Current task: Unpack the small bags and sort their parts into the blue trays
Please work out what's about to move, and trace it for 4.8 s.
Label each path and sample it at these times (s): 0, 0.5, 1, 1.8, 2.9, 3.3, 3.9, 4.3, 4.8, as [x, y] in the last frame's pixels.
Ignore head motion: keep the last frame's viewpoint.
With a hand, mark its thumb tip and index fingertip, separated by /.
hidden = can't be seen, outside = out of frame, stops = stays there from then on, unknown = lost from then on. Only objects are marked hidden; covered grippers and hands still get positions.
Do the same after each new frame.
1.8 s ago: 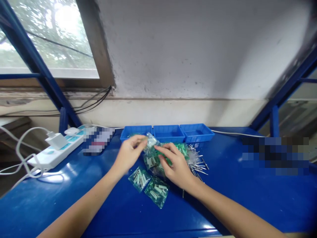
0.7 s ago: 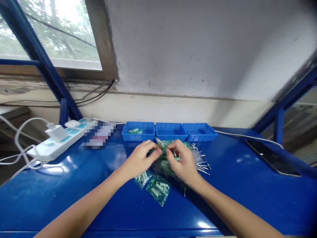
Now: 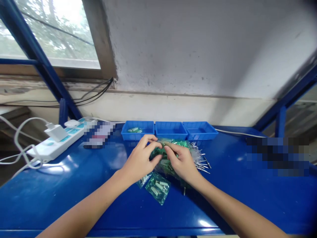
green bag of white parts: [160, 149] [140, 126] [140, 131] [140, 131] [140, 131] [140, 131] [140, 131] [140, 131] hidden
green bag of white parts: [144, 180] [144, 180] [144, 180] [144, 180] [158, 151] [162, 149] [164, 143] [157, 150] [138, 131]
left hand: [160, 154]/[161, 149] [136, 130]/[134, 129] [147, 160]/[144, 156] [152, 152]/[153, 150] [154, 151]/[153, 153] [154, 145]/[157, 151] [155, 151]/[159, 153] [155, 146]/[154, 152] [136, 140]/[136, 128]
right hand: [166, 147]/[161, 153] [166, 151]/[164, 134] [162, 152]/[158, 144] [161, 155]/[157, 151] [164, 149]/[163, 149] [168, 148]/[167, 146] [171, 143]/[172, 156] [170, 152]/[158, 148] [158, 189]/[142, 176]

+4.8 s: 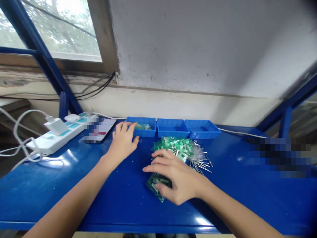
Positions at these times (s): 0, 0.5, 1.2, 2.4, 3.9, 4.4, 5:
green bag of white parts: [158, 185] [159, 164] [163, 151] [164, 147] [139, 125] stops
left hand: [138, 135]/[138, 124] [153, 142]/[156, 140] [159, 149]/[161, 147] [163, 150]/[164, 149] [153, 156]/[155, 158] [151, 142]/[152, 144] [158, 141]/[161, 152]
right hand: [160, 185]/[144, 171] [160, 165]/[153, 165] [169, 145]/[166, 151] [171, 144]/[165, 146] [163, 156]/[163, 158] [167, 142]/[163, 145] [169, 149]/[162, 147]

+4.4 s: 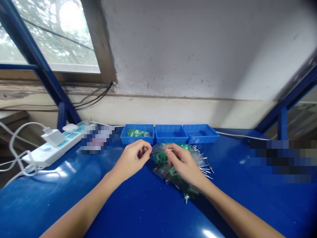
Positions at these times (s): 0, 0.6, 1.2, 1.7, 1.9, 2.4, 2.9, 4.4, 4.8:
clear bag of small metal parts: [159, 151] [158, 155] [167, 144] [162, 134] stops
left hand: [150, 150]/[151, 152] [156, 149]/[160, 161] [163, 165]/[167, 161] [156, 161]/[158, 164] [148, 147]/[150, 149] [154, 150]/[158, 155] [153, 153]/[158, 152] [144, 145]/[144, 149] [162, 164]/[162, 168]
right hand: [166, 150]/[162, 153] [167, 157]/[161, 156] [174, 142]/[174, 147] [175, 139]/[175, 138] [171, 140]/[165, 148] [165, 150]/[165, 149] [165, 145]/[164, 155] [164, 148]/[163, 148] [160, 148]/[160, 159]

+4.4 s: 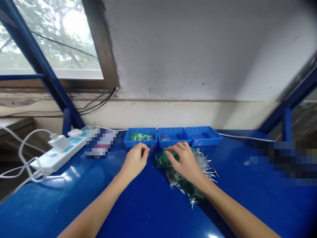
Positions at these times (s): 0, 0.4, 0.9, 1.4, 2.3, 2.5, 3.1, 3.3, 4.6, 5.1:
clear bag of small metal parts: [162, 157] [167, 160] [159, 150] [177, 144] [168, 137] stops
clear bag of small metal parts: hidden hidden hidden hidden hidden hidden [171, 188] [164, 174] [164, 157] [162, 160]
left hand: [148, 148]/[148, 152] [167, 168]/[168, 172] [155, 150]/[157, 152] [168, 169]/[170, 166] [175, 182]/[172, 178] [171, 181]/[169, 181] [167, 184]/[165, 180] [162, 171]/[159, 172] [159, 157]/[160, 151] [158, 153]/[158, 156]
right hand: [168, 152]/[167, 152] [165, 152]/[165, 163] [166, 159]/[161, 156] [179, 139]/[184, 149] [173, 150]/[172, 149] [167, 156]/[166, 157] [168, 155]/[167, 157] [168, 154]/[167, 156] [169, 151]/[167, 146] [167, 154]/[166, 159]

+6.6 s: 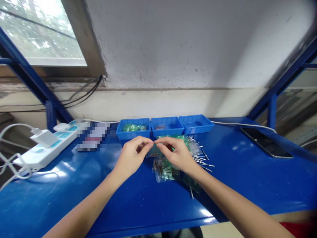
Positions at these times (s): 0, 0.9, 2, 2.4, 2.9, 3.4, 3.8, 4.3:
clear bag of small metal parts: [154, 149] [154, 148] [155, 148] [210, 122] [163, 127] stops
clear bag of small metal parts: [159, 169] [159, 169] [159, 169] [158, 169] [158, 168] [151, 155] [153, 143] [153, 147]
left hand: [152, 144]/[153, 146] [150, 142]/[150, 143] [151, 146]/[152, 145] [171, 186]/[170, 169] [160, 178]/[161, 160] [147, 152]/[150, 149] [150, 144]/[149, 145] [150, 144]/[152, 145]
right hand: [158, 145]/[154, 144] [160, 141]/[160, 145] [160, 144]/[160, 146] [222, 111]/[222, 115] [167, 139]/[166, 138] [158, 146]/[156, 142] [158, 143]/[160, 148] [156, 145]/[158, 149]

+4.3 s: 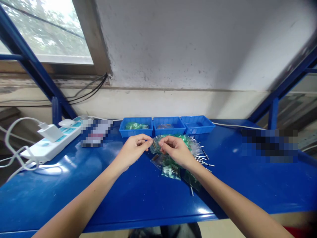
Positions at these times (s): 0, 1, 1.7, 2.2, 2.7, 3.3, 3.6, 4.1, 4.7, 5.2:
clear bag of small metal parts: [156, 145] [159, 144] [158, 146] [159, 142] [159, 142] [158, 142] [157, 142] [158, 143] [198, 117] [165, 125]
left hand: [153, 142]/[154, 143] [157, 145]/[157, 146] [157, 145]/[157, 143] [154, 143]/[155, 141] [156, 145]/[155, 149] [157, 144]/[157, 146] [153, 144]/[152, 148] [156, 141]/[155, 142] [160, 156]/[153, 153] [150, 157]/[150, 154]
right hand: [159, 143]/[161, 147] [162, 143]/[161, 147] [162, 149]/[161, 153] [166, 144]/[164, 152] [164, 144]/[166, 148] [160, 146]/[163, 150] [161, 144]/[161, 148] [168, 146]/[161, 144] [203, 113]/[206, 116] [170, 131]/[171, 130]

